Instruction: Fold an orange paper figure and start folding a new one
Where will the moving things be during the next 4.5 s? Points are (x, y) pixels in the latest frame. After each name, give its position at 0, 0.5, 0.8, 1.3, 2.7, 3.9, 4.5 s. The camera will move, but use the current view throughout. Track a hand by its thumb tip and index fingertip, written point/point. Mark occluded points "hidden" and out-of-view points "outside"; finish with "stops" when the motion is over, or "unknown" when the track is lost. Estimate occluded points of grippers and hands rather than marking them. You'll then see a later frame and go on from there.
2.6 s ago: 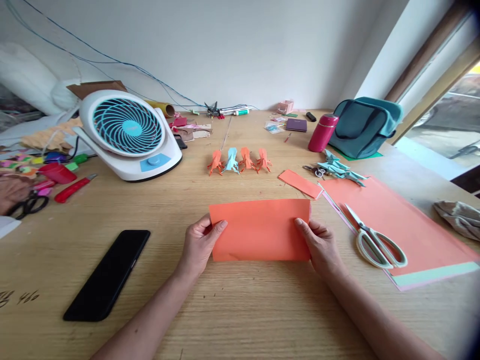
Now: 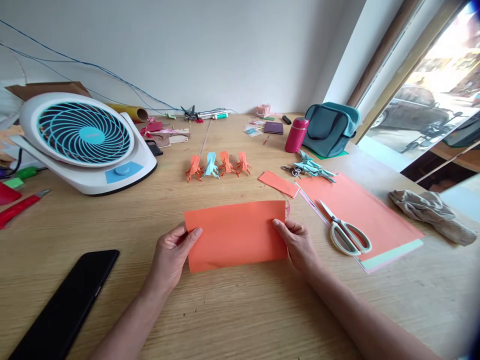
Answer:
folded orange paper sheet: (237, 235) (238, 234) (241, 238) (241, 242) (240, 250) (244, 249) (237, 249)
left hand: (202, 231)/(203, 222) (203, 230)/(204, 229) (206, 232)/(203, 236) (206, 233)/(199, 245) (206, 240)/(204, 217) (243, 243)/(244, 238) (240, 236)/(239, 242)
right hand: (274, 222)/(269, 227) (273, 222)/(270, 230) (271, 224)/(268, 225) (268, 227)/(271, 234) (268, 232)/(269, 222) (267, 232)/(258, 230) (236, 275)/(231, 260)

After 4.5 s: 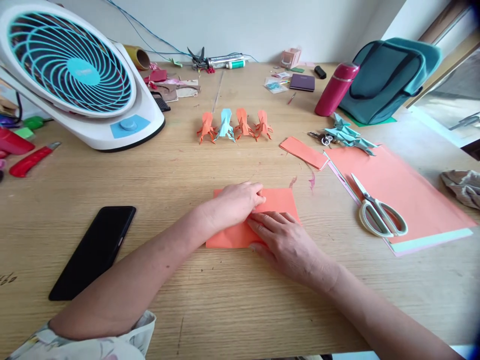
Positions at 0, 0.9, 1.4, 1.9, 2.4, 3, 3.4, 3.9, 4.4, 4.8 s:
left hand: (256, 204)/(255, 211) (257, 206)/(257, 209) (262, 210)/(266, 205) (262, 210)/(268, 204) (266, 212)/(269, 202) (266, 212)/(270, 202) (266, 212)/(267, 207) (262, 212)/(269, 205) (261, 212)/(268, 201) (262, 212)/(269, 201)
right hand: (252, 242)/(247, 227) (225, 286)/(224, 245) (232, 314)/(241, 310) (274, 230)/(267, 214) (305, 250)/(286, 231) (305, 244)/(285, 226) (269, 202)/(260, 192) (277, 234)/(267, 200) (287, 278)/(270, 235) (262, 290)/(261, 238)

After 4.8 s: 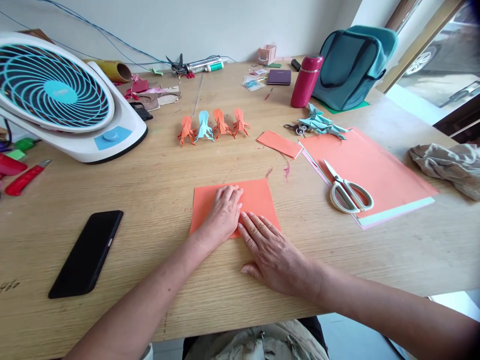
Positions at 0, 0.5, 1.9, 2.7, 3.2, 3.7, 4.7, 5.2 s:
left hand: (239, 203)/(245, 192) (240, 204)/(246, 193) (254, 255)/(255, 233) (258, 278)/(249, 236) (247, 277)/(236, 237) (230, 279)/(217, 239) (214, 233)/(214, 213) (222, 211)/(230, 194)
right hand: (239, 272)/(238, 226) (272, 267)/(274, 225) (241, 204)/(236, 187) unknown

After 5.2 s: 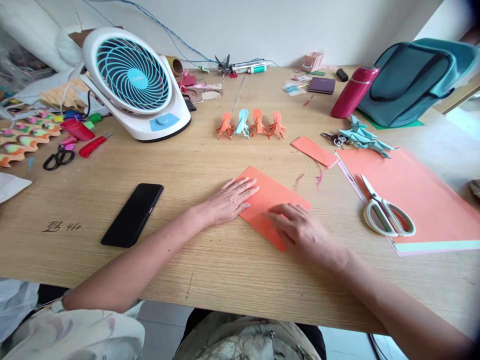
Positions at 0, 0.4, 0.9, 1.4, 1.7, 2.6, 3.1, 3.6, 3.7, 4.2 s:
folded orange paper sheet: (268, 206) (268, 202) (267, 203) (262, 197) (258, 199) stops
left hand: (248, 204)/(258, 190) (250, 204)/(258, 189) (249, 203)/(259, 189) (249, 204)/(249, 187) (246, 206)/(251, 195) (271, 185)/(276, 174) stops
right hand: (277, 223)/(264, 218) (267, 230)/(251, 226) (292, 254)/(269, 244) (304, 257)/(288, 244) (292, 227)/(285, 207) (287, 195)/(282, 196) (290, 207)/(283, 207) (303, 229)/(288, 227) (306, 235)/(288, 229) (312, 252)/(294, 248)

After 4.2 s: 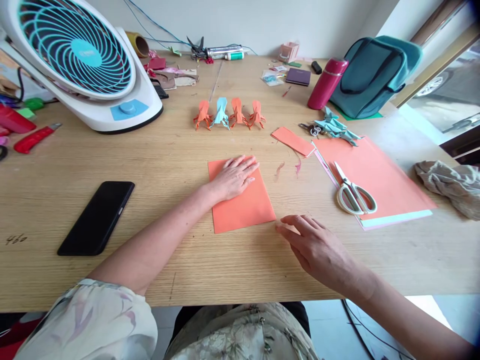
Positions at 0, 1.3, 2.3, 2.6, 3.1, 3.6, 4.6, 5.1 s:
folded orange paper sheet: (240, 194) (244, 195) (248, 154) (249, 149) (242, 149) (242, 150) (246, 147) (248, 147)
left hand: (253, 178)/(258, 165) (245, 199)/(245, 177) (239, 153)/(240, 160) (245, 162)/(244, 162) (235, 156)/(234, 158) (233, 157)/(233, 158) (238, 156)/(238, 156) (241, 156)/(241, 153)
right hand: (293, 237)/(277, 234) (249, 163)/(258, 161) (269, 156)/(262, 158) (271, 153)/(263, 158) (268, 152)/(260, 161) (266, 154)/(262, 168) (268, 155)/(259, 163) (270, 154)/(269, 166)

